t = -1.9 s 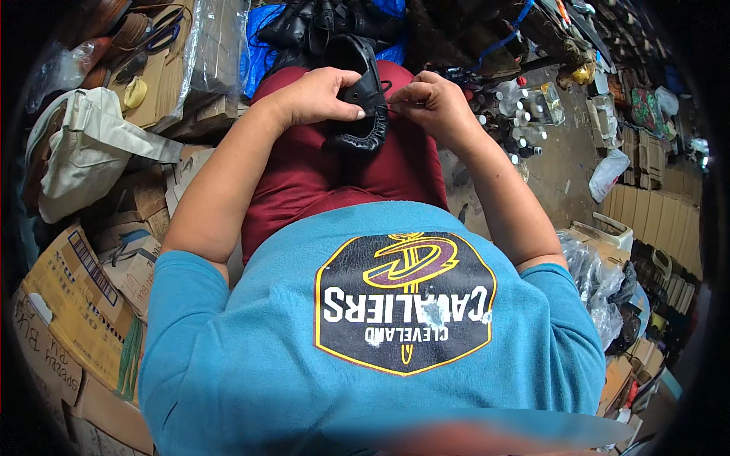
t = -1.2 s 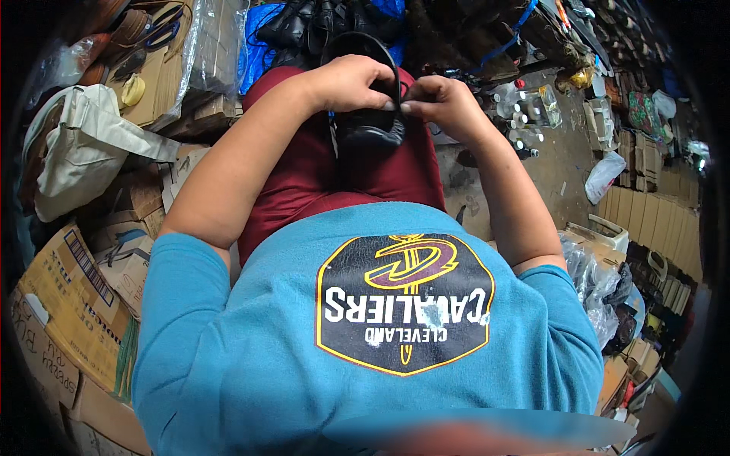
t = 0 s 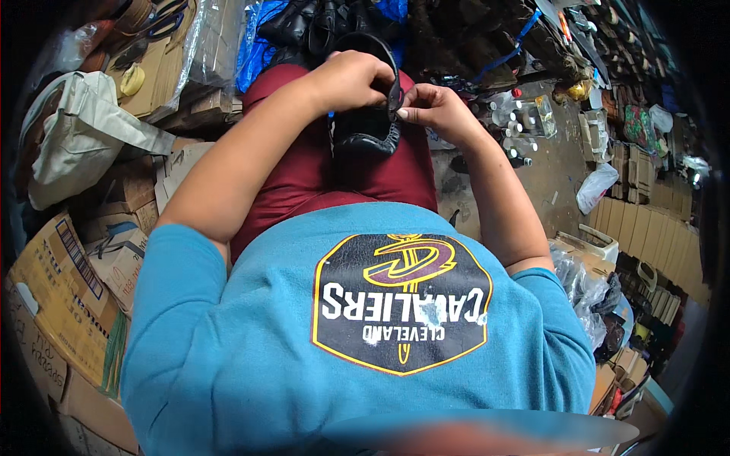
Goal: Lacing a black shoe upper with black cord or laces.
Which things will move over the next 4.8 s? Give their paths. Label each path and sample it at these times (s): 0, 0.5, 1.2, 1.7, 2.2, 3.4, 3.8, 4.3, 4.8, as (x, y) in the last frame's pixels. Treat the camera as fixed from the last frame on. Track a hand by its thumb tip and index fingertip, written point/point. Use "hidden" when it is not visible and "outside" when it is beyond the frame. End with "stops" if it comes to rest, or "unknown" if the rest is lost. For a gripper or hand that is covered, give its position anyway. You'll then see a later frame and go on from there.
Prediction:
black leather shoe upper: (367, 100) (363, 100) (362, 99) (358, 97) (349, 96) (361, 95) stops
black cord lace: (400, 105) (381, 107) (298, 99) (282, 92) hidden (436, 111) (413, 112) (405, 133) (387, 105)
left hand: (378, 101)/(387, 85) (364, 113)/(368, 101) (259, 110)/(262, 101) (183, 27)/(180, 17) unknown
right hand: (401, 117)/(403, 111) (386, 114)/(392, 107) (371, 129)/(363, 80) (374, 127)/(359, 80) (357, 124)/(350, 89) (681, 149)/(674, 152) (665, 147)/(662, 130) (511, 106)/(500, 96) (400, 115)/(394, 105)

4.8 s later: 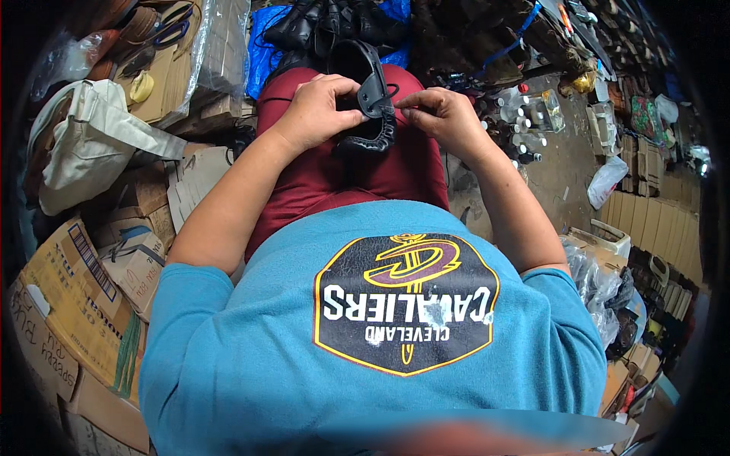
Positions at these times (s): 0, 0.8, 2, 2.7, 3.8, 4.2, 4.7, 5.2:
black cord lace: (395, 105) (389, 103) (355, 87) (419, 124) (403, 108) (397, 129) (394, 100) (400, 112)
left hand: (359, 115)/(361, 96) (367, 111)/(375, 99) (343, 92)/(344, 79) (333, 165)/(320, 164) (181, 122)/(181, 114) (259, 135)/(254, 106) (327, 81)/(290, 90) (294, 95)/(270, 106)
right hand: (407, 114)/(401, 105) (396, 113)/(396, 107) (362, 98)/(362, 80) (626, 127)/(625, 99) (530, 112)/(525, 103) (460, 159)/(458, 134) (416, 109)/(441, 128) (452, 134)/(458, 148)

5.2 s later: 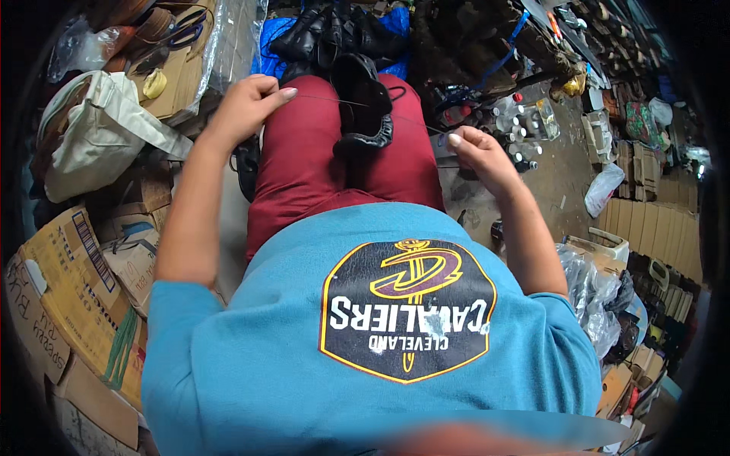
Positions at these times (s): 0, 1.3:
left hand: (299, 98)/(276, 108) (373, 136)/(416, 118)
right hand: (449, 137)/(455, 151) (414, 134)/(388, 144)

